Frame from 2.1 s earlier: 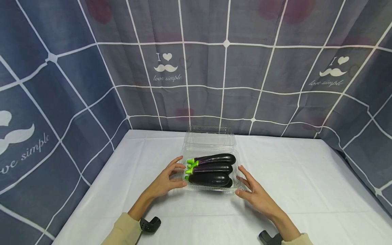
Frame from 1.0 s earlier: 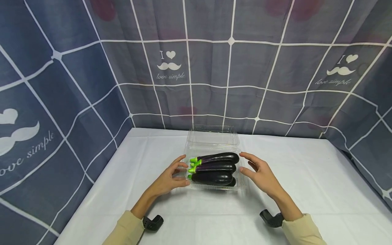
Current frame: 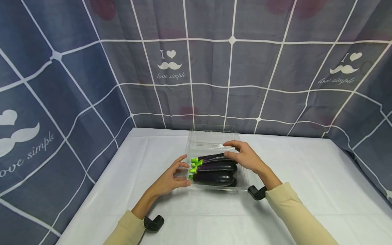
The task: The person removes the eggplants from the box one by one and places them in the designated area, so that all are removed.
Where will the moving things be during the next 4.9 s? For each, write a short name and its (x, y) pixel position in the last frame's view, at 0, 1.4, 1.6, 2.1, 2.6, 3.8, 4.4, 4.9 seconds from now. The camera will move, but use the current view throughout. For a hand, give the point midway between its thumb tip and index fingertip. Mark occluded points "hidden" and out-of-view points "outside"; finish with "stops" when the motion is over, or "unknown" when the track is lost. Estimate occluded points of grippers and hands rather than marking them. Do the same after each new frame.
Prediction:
dark purple eggplant with green stem: (219, 157) (219, 156) (219, 156) (218, 156) (218, 153) (236, 154) (243, 156) (247, 159)

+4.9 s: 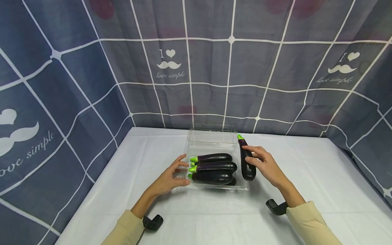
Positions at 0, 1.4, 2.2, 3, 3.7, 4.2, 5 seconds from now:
dark purple eggplant with green stem: (246, 158) (255, 169) (254, 175) (253, 173) stops
right hand: (244, 153) (252, 166) (250, 170) (249, 168) (249, 168) (252, 168) (252, 166)

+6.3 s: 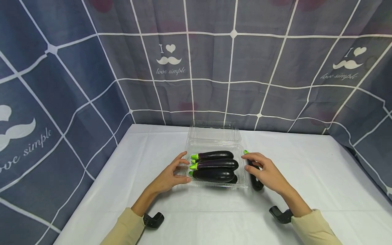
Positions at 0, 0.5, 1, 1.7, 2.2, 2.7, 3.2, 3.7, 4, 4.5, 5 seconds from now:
dark purple eggplant with green stem: (216, 164) (216, 164) (216, 164) (216, 164) (216, 164) (216, 163) (216, 164) (216, 163) (216, 162) (219, 160) (226, 157)
right hand: (242, 163) (235, 163) (229, 163) (218, 163) (212, 161) (212, 163) (212, 162) (213, 162) (213, 162) (217, 160) (221, 157)

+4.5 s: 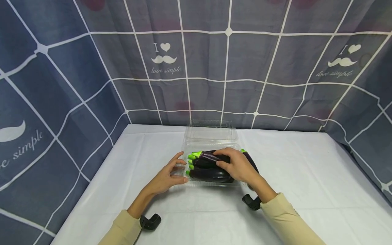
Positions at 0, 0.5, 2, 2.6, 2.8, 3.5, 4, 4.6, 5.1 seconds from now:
dark purple eggplant with green stem: (216, 159) (223, 156) (236, 159) (236, 161) (238, 161) (240, 162) (243, 163) (252, 164) (261, 165)
right hand: (213, 159) (218, 157) (233, 158) (233, 159) (234, 159) (237, 160) (241, 160) (250, 162) (259, 161)

